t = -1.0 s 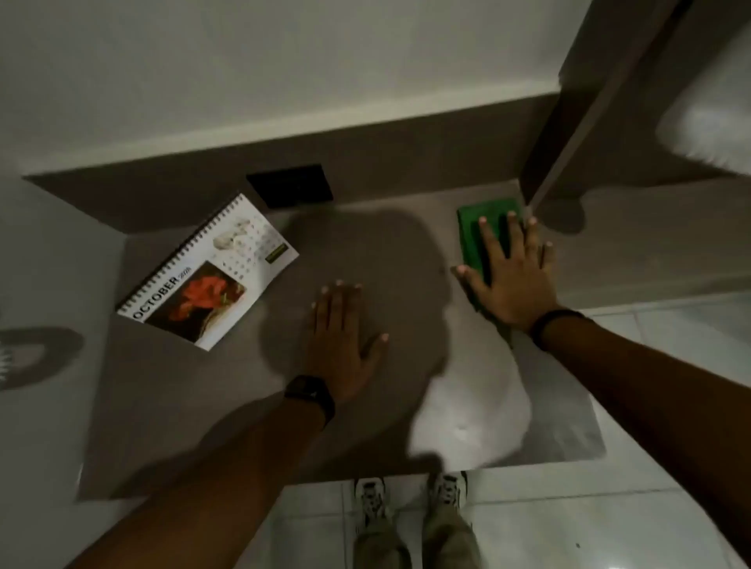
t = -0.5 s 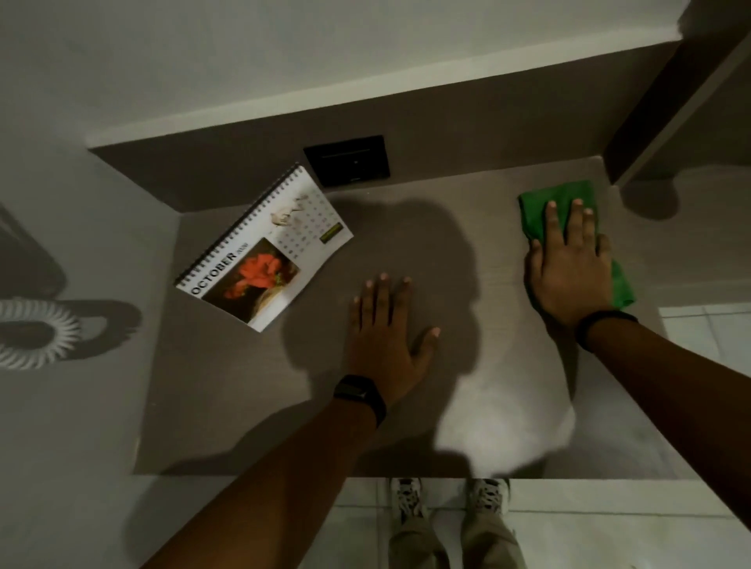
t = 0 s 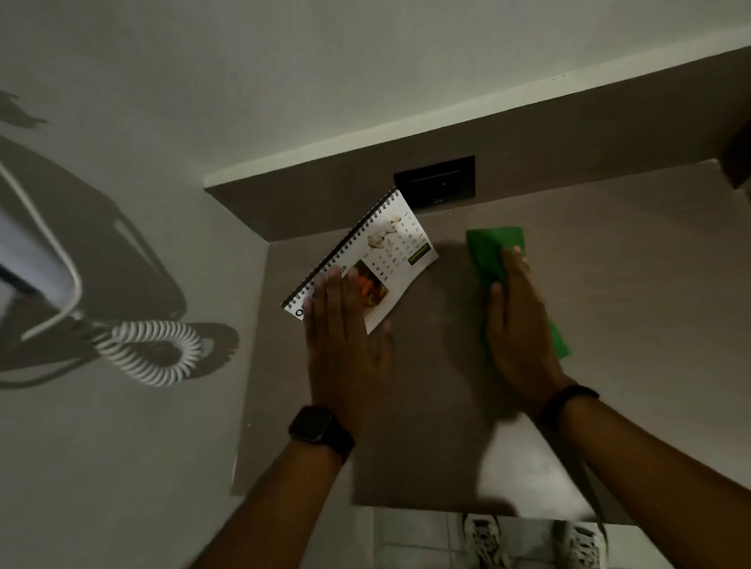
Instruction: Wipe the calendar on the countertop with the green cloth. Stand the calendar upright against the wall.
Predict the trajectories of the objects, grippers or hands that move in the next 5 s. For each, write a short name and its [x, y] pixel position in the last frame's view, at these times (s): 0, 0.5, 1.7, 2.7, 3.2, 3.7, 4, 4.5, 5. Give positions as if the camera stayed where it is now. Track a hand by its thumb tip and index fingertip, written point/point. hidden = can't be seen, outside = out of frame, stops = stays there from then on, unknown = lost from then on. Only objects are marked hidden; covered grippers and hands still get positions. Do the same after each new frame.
spiral-bound desk calendar: [364, 264] [366, 265] [348, 261] [342, 261] stops
green cloth: [510, 282] [400, 275] [399, 264] [390, 263] [374, 263] [394, 285] [502, 288] [688, 251] [677, 250]
left hand: [385, 320]/[345, 273] [358, 308]/[347, 251] [338, 303]/[332, 259] [335, 306]/[335, 259] [332, 306]/[328, 263] [335, 306]/[327, 266] [390, 296]/[378, 249] [571, 284]/[532, 243] [539, 280]/[479, 245]
right hand: [497, 286]/[508, 251] [365, 284]/[376, 238] [363, 268]/[378, 221] [360, 268]/[367, 222] [342, 279]/[342, 230] [381, 296]/[372, 251] [518, 273]/[517, 226] [622, 253]/[635, 213] [570, 244]/[576, 214]

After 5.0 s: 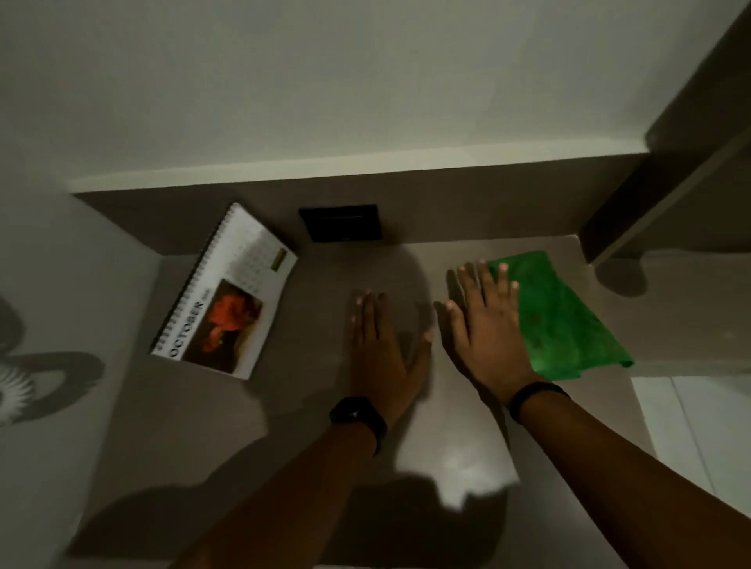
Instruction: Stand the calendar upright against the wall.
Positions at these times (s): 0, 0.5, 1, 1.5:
spiral-bound desk calendar: [229, 296] [227, 293] [246, 284] [247, 261]
left hand: [425, 332]/[377, 291] [269, 355]/[199, 365] [220, 339]/[188, 322] [216, 301]/[197, 269]
right hand: [453, 302]/[463, 273] [281, 271]/[266, 249] [318, 300]/[313, 264] [315, 301]/[319, 264]

